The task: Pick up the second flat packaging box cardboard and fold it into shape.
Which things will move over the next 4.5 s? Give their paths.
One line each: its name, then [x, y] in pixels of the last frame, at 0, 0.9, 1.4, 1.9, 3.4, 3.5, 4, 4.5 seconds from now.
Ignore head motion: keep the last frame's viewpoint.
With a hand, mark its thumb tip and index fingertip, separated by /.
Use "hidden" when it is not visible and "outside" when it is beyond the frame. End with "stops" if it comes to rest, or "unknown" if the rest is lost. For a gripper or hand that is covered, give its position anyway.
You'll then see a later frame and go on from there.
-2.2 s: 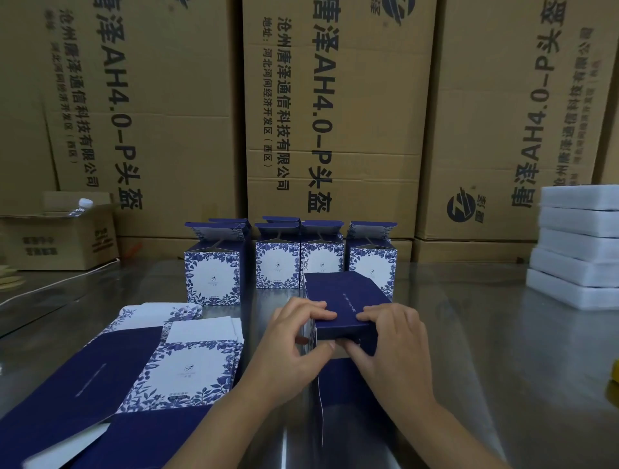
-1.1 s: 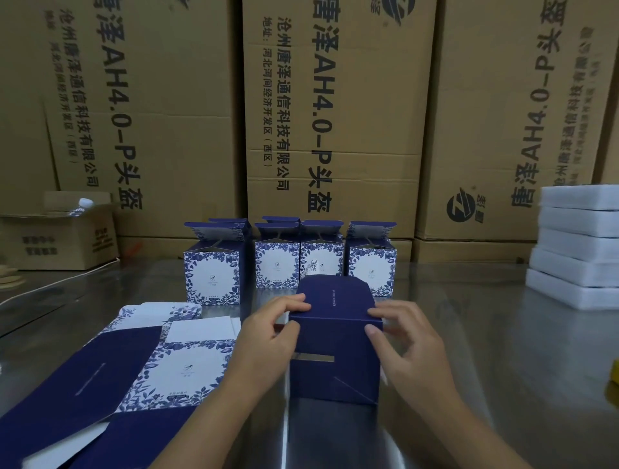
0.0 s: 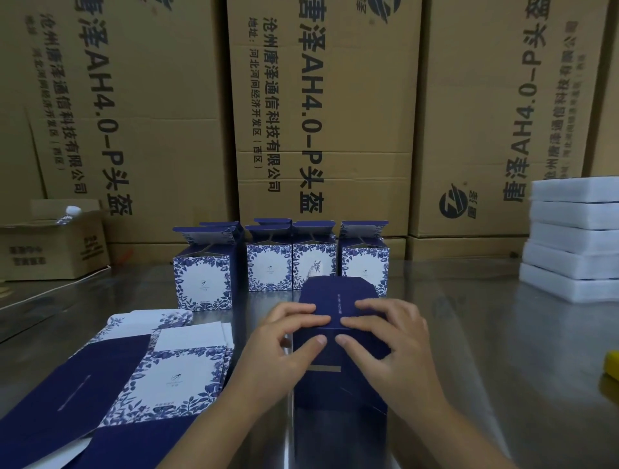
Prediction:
left hand: [325, 334]/[334, 319] [323, 337]/[333, 316] [305, 333]/[314, 320] [311, 333]/[316, 324] [308, 329]/[318, 322] [308, 327]/[319, 321] [301, 324]/[310, 317] [298, 320]/[308, 313]
right hand: [341, 334]/[340, 320] [331, 337]/[329, 325] [338, 333]/[337, 324] [340, 332]/[343, 325] [352, 330]/[353, 322] [349, 330]/[352, 322] [359, 329]/[358, 318] [364, 327]/[361, 313]

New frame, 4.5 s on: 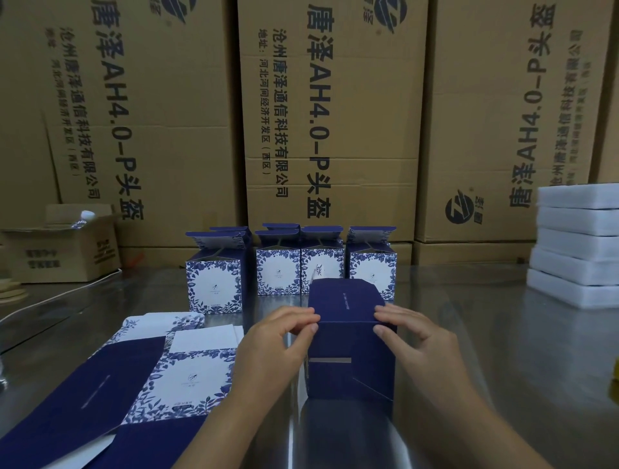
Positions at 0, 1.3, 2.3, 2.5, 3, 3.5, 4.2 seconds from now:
left hand: [311, 323]/[321, 316] [305, 328]/[327, 312] [323, 335]/[328, 325] [324, 335]/[331, 327] [337, 342]/[345, 320] [332, 329]/[336, 328] [347, 333]/[351, 322]
right hand: [375, 330]/[373, 317] [398, 319]/[384, 309] [369, 336]/[370, 319] [361, 343]/[362, 320] [365, 338]/[367, 322] [363, 338]/[359, 325] [351, 343]/[352, 328]

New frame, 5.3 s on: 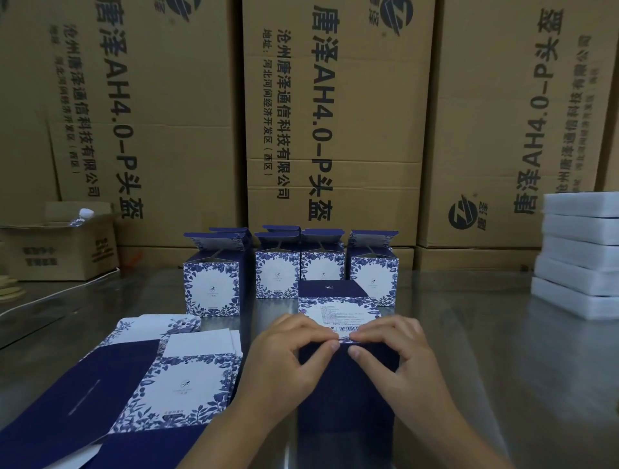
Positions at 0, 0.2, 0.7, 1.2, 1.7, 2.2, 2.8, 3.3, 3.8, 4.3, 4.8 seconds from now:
left hand: [338, 339]/[343, 336] [342, 340]/[349, 334] [333, 341]/[339, 339] [329, 342]/[332, 332] [326, 339]/[330, 331] [320, 337]/[327, 329] [309, 336]/[317, 325] [310, 337]/[317, 328] [331, 361]/[328, 331] [331, 365]/[320, 313] [325, 352]/[312, 314]
right hand: [348, 350]/[346, 342] [339, 351]/[341, 341] [344, 353]/[348, 342] [355, 351]/[356, 341] [360, 351]/[363, 338] [368, 346]/[369, 330] [373, 341]/[371, 328] [376, 340]/[372, 328] [348, 370]/[368, 333] [354, 367]/[377, 309] [350, 356]/[377, 317]

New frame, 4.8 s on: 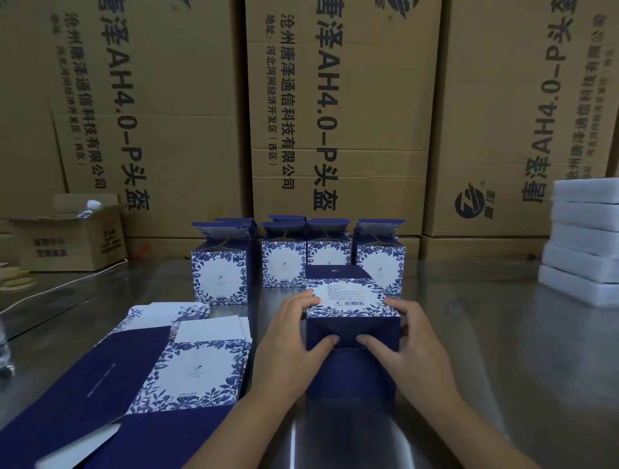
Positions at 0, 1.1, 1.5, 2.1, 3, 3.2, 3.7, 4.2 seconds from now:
navy blue floral packaging box: [352, 332] [353, 329] [360, 331] [352, 297] [347, 326] [353, 329] [357, 328] [358, 324]
left hand: [334, 337]/[321, 300] [348, 357]/[328, 296] [324, 318]/[333, 291] [356, 346]/[359, 300] [324, 315]/[303, 272] [318, 315]/[313, 279] [314, 316]/[317, 300] [309, 313]/[321, 305]
right hand: [359, 340]/[385, 302] [396, 320]/[386, 299] [412, 307]/[398, 310] [402, 336]/[391, 308] [399, 320]/[389, 293] [395, 319]/[397, 287] [395, 323]/[391, 317] [401, 321]/[394, 314]

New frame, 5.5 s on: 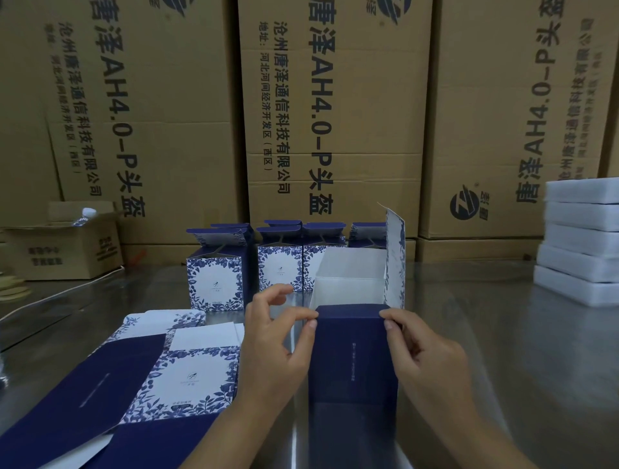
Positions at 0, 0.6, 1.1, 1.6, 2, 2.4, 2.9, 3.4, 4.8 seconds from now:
left hand: [312, 320]/[318, 317] [317, 319]/[322, 313] [321, 320]/[325, 315] [326, 322]/[329, 322] [336, 327]/[336, 317] [343, 339]/[346, 335] [343, 338]/[345, 336] [343, 338]/[343, 333] [322, 323]/[318, 317]
right hand: [391, 325]/[379, 317] [384, 329]/[376, 318] [381, 328]/[374, 324] [376, 331]/[367, 325] [364, 334]/[357, 323] [360, 351]/[353, 346] [358, 352]/[352, 349] [359, 344]/[351, 341] [389, 332]/[380, 325]

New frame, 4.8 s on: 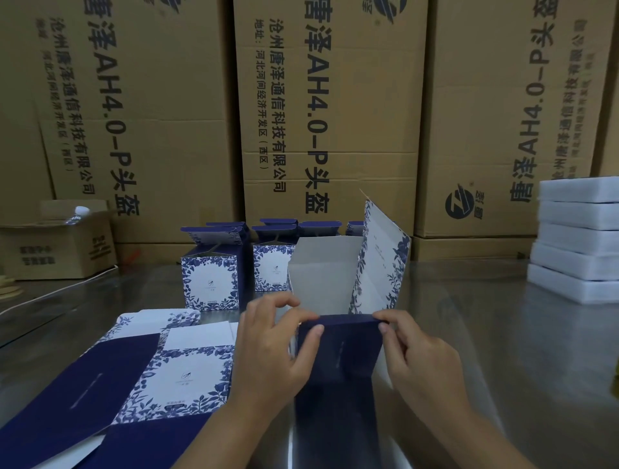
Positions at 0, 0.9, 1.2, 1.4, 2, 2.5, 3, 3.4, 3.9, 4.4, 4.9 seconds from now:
navy blue floral packaging box: [339, 321] [335, 335] [333, 336] [335, 335] [338, 337] [345, 331] [358, 335] [366, 338] [365, 341] [363, 341] [355, 346]
left hand: [317, 322]/[313, 316] [317, 313]/[321, 302] [289, 302]/[267, 264] [291, 304]/[300, 285] [298, 312]/[313, 306] [330, 332]/[332, 293] [354, 358]/[343, 291] [360, 361]/[364, 308] [352, 346]/[365, 318] [324, 324]/[335, 311] [321, 321]/[331, 313]
right hand: [384, 330]/[375, 323] [372, 335]/[363, 306] [364, 336]/[354, 308] [358, 343]/[345, 311] [331, 384]/[343, 315] [372, 335]/[384, 290] [365, 335]/[371, 299] [352, 335]/[358, 317] [365, 334]/[369, 327] [381, 338]/[374, 333] [391, 331]/[375, 328]

